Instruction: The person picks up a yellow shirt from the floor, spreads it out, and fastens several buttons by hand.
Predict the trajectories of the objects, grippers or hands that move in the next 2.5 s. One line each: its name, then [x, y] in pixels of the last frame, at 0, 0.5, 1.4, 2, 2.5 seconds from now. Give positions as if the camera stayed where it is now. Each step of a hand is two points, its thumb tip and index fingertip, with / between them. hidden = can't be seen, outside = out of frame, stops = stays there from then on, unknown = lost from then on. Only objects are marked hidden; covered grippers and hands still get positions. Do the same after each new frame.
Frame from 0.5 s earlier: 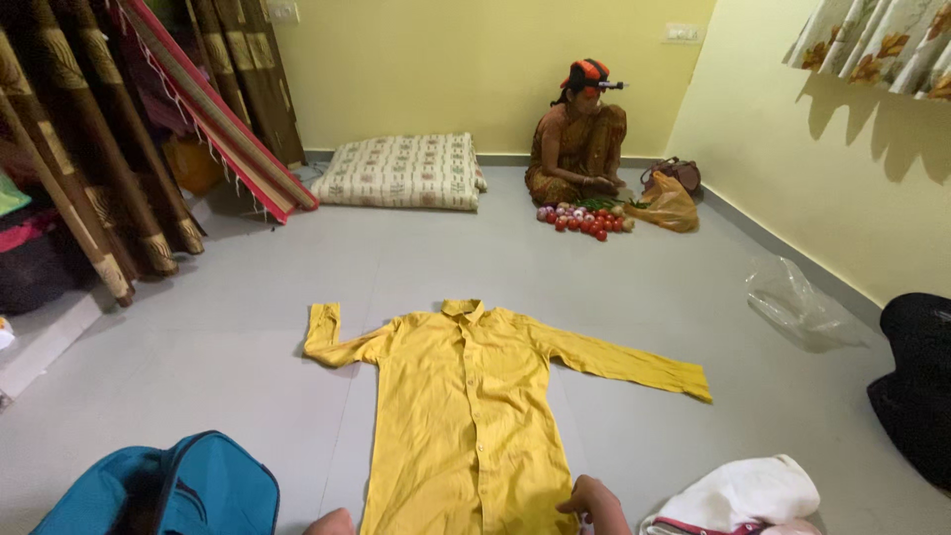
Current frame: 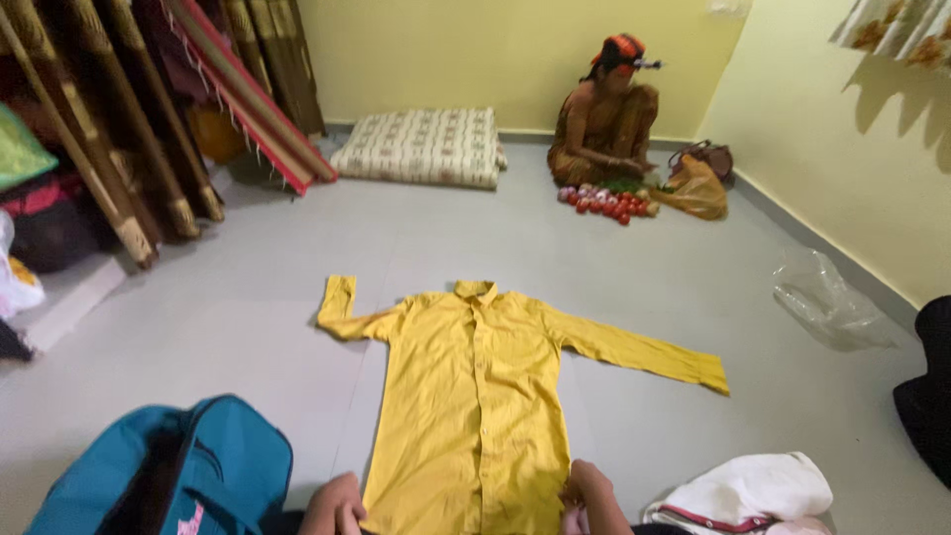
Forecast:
yellow long-sleeved shirt: [473, 401] [471, 422] [470, 384] [462, 374] [462, 369]
left hand: [364, 524]/[348, 519] [370, 527]/[354, 520] [400, 453]/[383, 458] [407, 448]/[392, 455] [404, 440]/[394, 441]
right hand: [555, 502]/[573, 503] [569, 516]/[583, 502] [304, 364]/[304, 357] [292, 369]/[302, 361] [265, 387]/[264, 384]

